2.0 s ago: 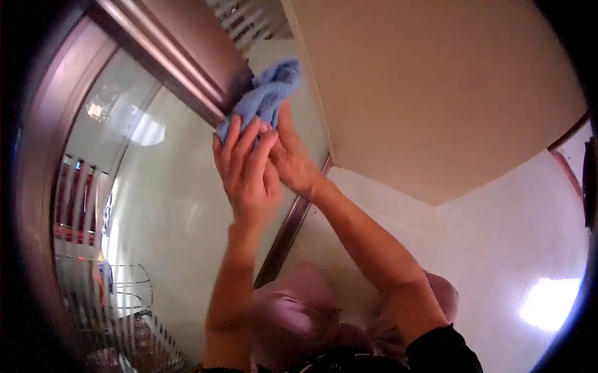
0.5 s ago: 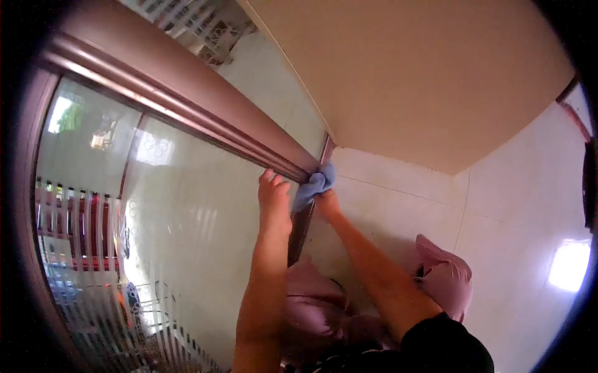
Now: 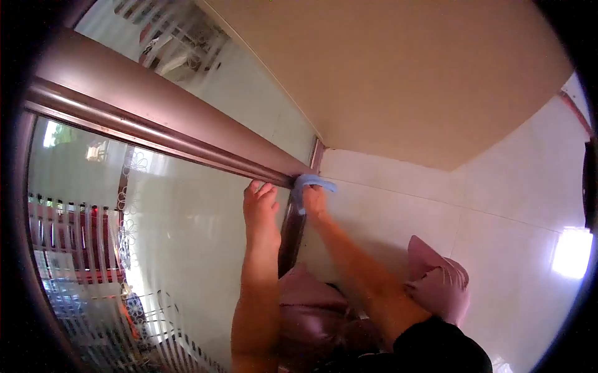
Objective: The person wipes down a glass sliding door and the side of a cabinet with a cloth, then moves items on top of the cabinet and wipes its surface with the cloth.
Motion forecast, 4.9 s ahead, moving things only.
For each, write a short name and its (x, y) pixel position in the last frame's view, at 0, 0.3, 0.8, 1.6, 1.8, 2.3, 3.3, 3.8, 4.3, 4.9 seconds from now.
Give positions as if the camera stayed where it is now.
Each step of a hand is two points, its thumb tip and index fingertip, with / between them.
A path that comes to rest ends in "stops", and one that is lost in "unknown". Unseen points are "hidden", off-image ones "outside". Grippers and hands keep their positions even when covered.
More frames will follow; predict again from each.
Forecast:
blue cleaning cloth: (308, 186) (287, 153) (295, 183) (211, 130) (203, 127) (222, 137) (217, 156) (244, 128) (202, 156) (184, 170)
metal-framed glass sliding door: (173, 242) (173, 242) (173, 242) (173, 242) (173, 242) (173, 242) (173, 242) (173, 242) (122, 247) (106, 259)
left hand: (273, 188)/(260, 179) (263, 189)/(253, 179) (255, 203)/(248, 192) (161, 215)/(157, 190) (157, 188)/(159, 164) (144, 150)/(156, 133) (163, 366)/(166, 363) outside outside outside/(140, 371)
right hand: (305, 181)/(303, 183) (277, 162)/(271, 158) (278, 200)/(276, 193) (206, 137)/(198, 137) (202, 140)/(193, 143) (221, 142)/(210, 131) (211, 139)/(212, 140) (243, 123)/(240, 123) (206, 159)/(195, 153) (183, 165)/(175, 165)

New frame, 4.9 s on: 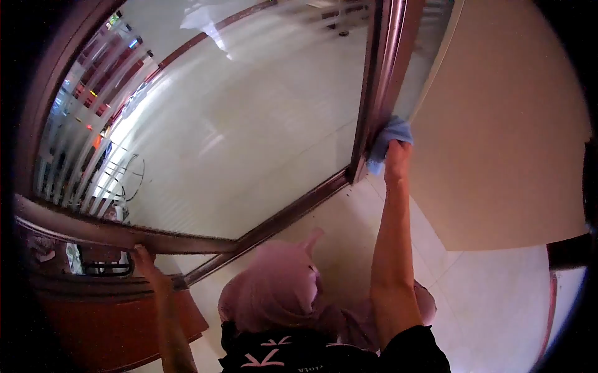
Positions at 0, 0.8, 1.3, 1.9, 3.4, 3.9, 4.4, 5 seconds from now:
blue cleaning cloth: (390, 140) (385, 147) (360, 165) (300, 188) (395, 113) (373, 159) (389, 140) (444, 129)
metal-framed glass sliding door: (220, 117) (243, 99) (206, 125) (211, 132) (223, 103) stops
left hand: (134, 255)/(134, 239) (177, 209)/(176, 203) (197, 274)/(192, 272) (185, 272)/(186, 266) (314, 185)/(321, 174) (393, 105)/(395, 102) (395, 104)/(398, 98) (421, 101)/(413, 96)
right hand: (390, 136)/(388, 132) (387, 146)/(382, 138) (360, 154)/(357, 154) (285, 191)/(289, 194) (381, 116)/(380, 107) (366, 153)/(369, 148) (385, 127)/(376, 125) (476, 129)/(459, 107)

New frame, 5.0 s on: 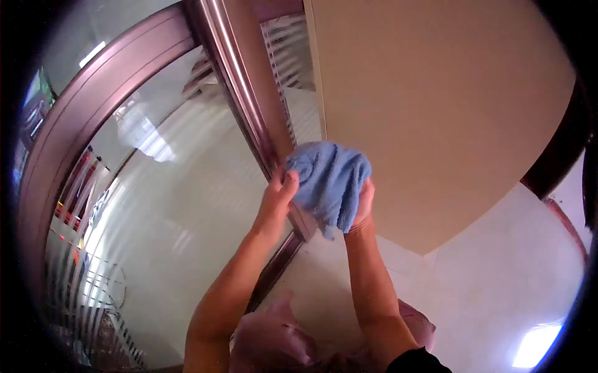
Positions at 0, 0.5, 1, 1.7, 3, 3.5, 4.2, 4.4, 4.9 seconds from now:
blue cleaning cloth: (329, 183) (292, 170) (301, 121) (311, 73) (307, 195) (319, 250) (344, 233) (354, 213) (406, 179)
left hand: (293, 174)/(295, 166) (299, 144)/(292, 140) (303, 160)/(306, 152) (304, 71)/(310, 48) (305, 210)/(293, 189) (316, 254)/(310, 247) (324, 224)/(337, 223) (324, 200)/(343, 200) (393, 158)/(399, 156)
right hand: (364, 164)/(338, 156) (349, 193)/(342, 186) (289, 180)/(294, 160) (316, 193)/(313, 187) (326, 216)/(320, 214) (351, 244)/(346, 242) (360, 232)/(345, 228) (385, 204)/(368, 203) (467, 186)/(460, 179)

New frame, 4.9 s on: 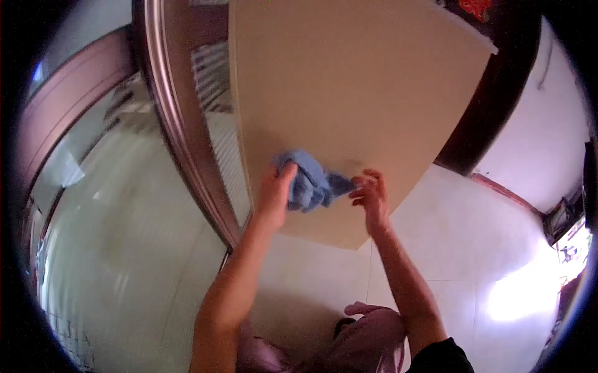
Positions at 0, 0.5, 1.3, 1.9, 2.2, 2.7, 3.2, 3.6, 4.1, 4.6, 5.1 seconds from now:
blue cleaning cloth: (307, 182) (440, 142) (387, 26) (319, 6) outside (378, 23) (412, 136) (347, 171) (413, 133) (375, 188) (264, 169)
left hand: (292, 165)/(298, 164) (372, 177)/(364, 154) (341, 97)/(331, 53) (311, 47)/(305, 18) (268, 35)/(256, 13) (374, 66)/(369, 34) (396, 165)/(403, 146) (332, 199)/(335, 181) (392, 156)/(405, 140) (347, 203)/(363, 191) (282, 179)/(274, 164)
right hand: (366, 178)/(360, 174) (452, 150)/(454, 138) (344, 34)/outside (308, 32)/outside (261, 20)/outside (367, 58)/(371, 15) (395, 153)/(413, 127) (343, 188)/(343, 167) (405, 149)/(416, 127) (368, 203)/(376, 184) (272, 187)/(258, 172)

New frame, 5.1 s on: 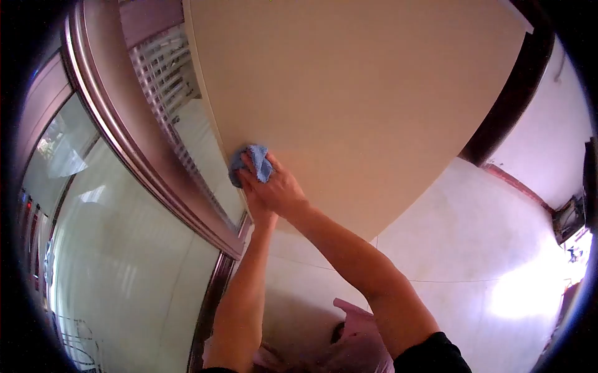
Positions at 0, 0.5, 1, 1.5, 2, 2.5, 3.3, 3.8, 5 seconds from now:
blue cleaning cloth: (250, 165) (360, 189) (345, 209) (251, 187) (326, 213) (365, 227) (261, 213) (321, 235) (289, 231)
left hand: (273, 176)/(262, 159) (341, 216)/(348, 192) (338, 226)/(343, 212) (254, 196)/(246, 186) (318, 223)/(317, 211) (358, 240)/(370, 226) (261, 216)/(253, 210) (320, 237)/(316, 228) (277, 242)/(277, 231)
right hand: (259, 186)/(243, 170) (368, 208)/(362, 193) (348, 222)/(357, 213) (260, 208)/(253, 192) (339, 231)/(331, 217) (373, 236)/(379, 230) (270, 228)/(262, 215) (330, 247)/(325, 235) (290, 225)/(289, 225)

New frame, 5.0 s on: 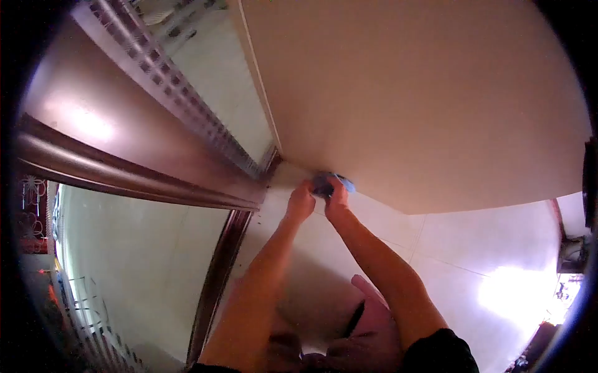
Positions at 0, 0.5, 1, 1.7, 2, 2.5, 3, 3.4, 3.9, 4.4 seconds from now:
blue cleaning cloth: (328, 184) (269, 180) (323, 246) (377, 214) (460, 229) (514, 164) hidden hidden hidden hidden
left hand: (310, 196)/(311, 180) (273, 227)/(275, 219) (284, 240)/(288, 247) (368, 180)/(347, 152) (457, 252)/(455, 246) (457, 202)/(457, 186) (475, 196)/(466, 163) (458, 185)/(433, 127) unknown
right hand: (330, 177)/(328, 175) (263, 189)/(269, 181) (360, 235)/(316, 223) (406, 221)/(389, 217) (473, 226)/(463, 207) (490, 177)/(509, 154) unknown

